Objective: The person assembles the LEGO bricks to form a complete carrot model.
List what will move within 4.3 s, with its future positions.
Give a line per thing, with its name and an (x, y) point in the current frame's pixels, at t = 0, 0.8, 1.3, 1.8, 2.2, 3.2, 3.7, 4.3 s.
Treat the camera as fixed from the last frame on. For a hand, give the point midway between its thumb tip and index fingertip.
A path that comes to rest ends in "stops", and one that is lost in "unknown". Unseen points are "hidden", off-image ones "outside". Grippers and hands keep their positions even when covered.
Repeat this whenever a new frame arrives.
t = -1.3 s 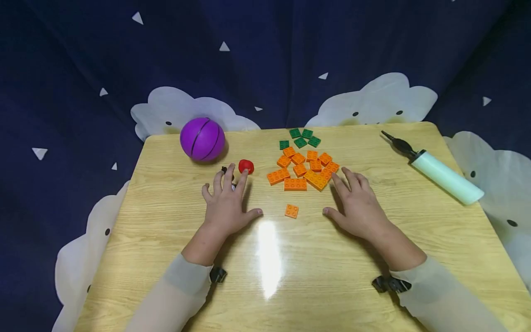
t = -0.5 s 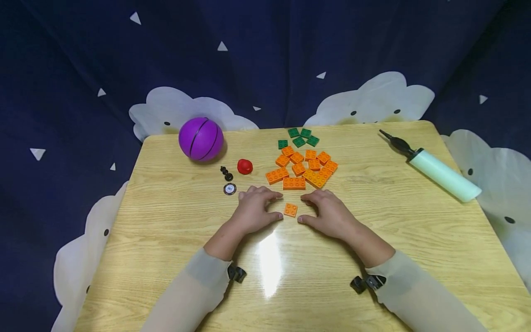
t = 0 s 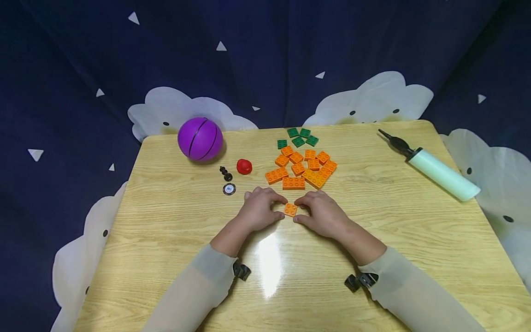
long orange brick: (294, 184) (294, 184) (294, 184) (294, 184) (296, 183) (297, 193) (298, 198) (298, 201)
left hand: (289, 208) (294, 205) (295, 205) (295, 205) (295, 204) (289, 192) (292, 198) (292, 200)
right hand: (297, 210) (303, 198) (301, 184) (301, 183) (303, 182) (305, 192) (305, 197) (305, 200)

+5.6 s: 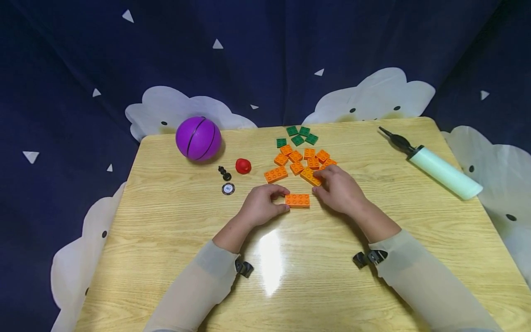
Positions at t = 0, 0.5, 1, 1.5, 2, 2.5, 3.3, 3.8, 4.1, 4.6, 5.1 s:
long yellow-orange brick: (311, 177) (310, 178) (310, 184) (312, 185) (310, 191) (309, 196) stops
right hand: (316, 181) (314, 181) (314, 184) (314, 183) (311, 189) (309, 195) (310, 196) (309, 197) (309, 197) (318, 196) (318, 196)

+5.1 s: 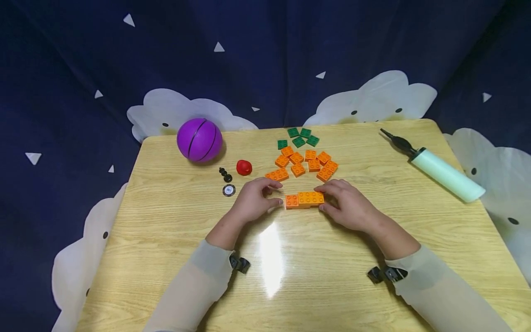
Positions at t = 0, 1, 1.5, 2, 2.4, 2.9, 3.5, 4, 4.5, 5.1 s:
long orange brick: (277, 175) (277, 176) (277, 178) (276, 184) (278, 188) (283, 195) (285, 198) stops
left hand: (284, 194) (278, 178) (277, 181) (276, 186) (276, 189) (282, 196) (287, 200) stops

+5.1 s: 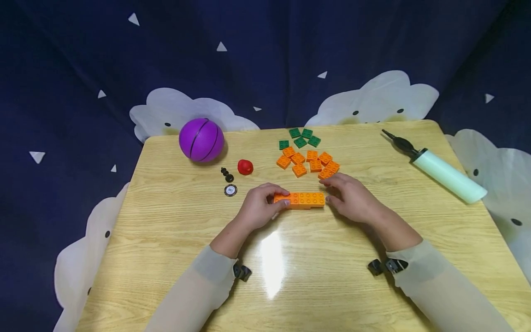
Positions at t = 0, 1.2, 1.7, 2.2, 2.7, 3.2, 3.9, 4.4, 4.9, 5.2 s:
small square orange brick: (325, 174) (325, 181) (324, 183) (323, 184) (321, 187) (319, 193) stops
right hand: (325, 189) (326, 181) (326, 182) (324, 182) (321, 186) (320, 192) (320, 195) stops

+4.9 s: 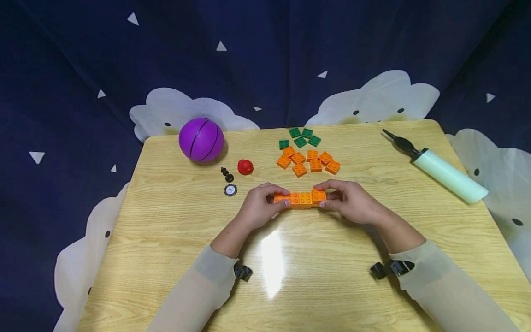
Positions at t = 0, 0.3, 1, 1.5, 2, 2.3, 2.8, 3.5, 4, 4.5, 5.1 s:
small square orange brick: (333, 167) (333, 167) (333, 167) (333, 167) (333, 167) (332, 168) (333, 168) (332, 169) (330, 170) (323, 171) (313, 179)
right hand: (319, 197) (319, 198) (324, 194) (331, 183) (334, 172) (335, 169) (334, 168) (336, 169) (334, 169) (327, 171) (316, 178)

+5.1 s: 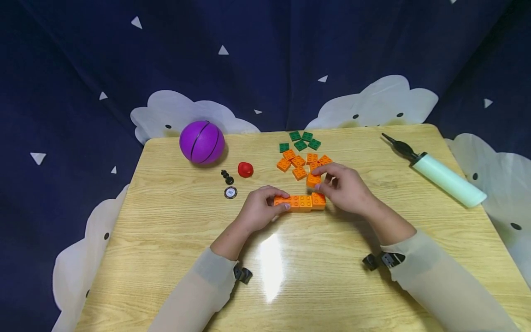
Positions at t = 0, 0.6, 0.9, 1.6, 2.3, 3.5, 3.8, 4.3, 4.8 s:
small square orange brick: (314, 182) (307, 190) (306, 193) (305, 199) stops
right hand: (316, 180) (308, 189) (308, 192) (308, 199) (307, 201) (314, 191) (319, 179) (326, 170) (327, 161)

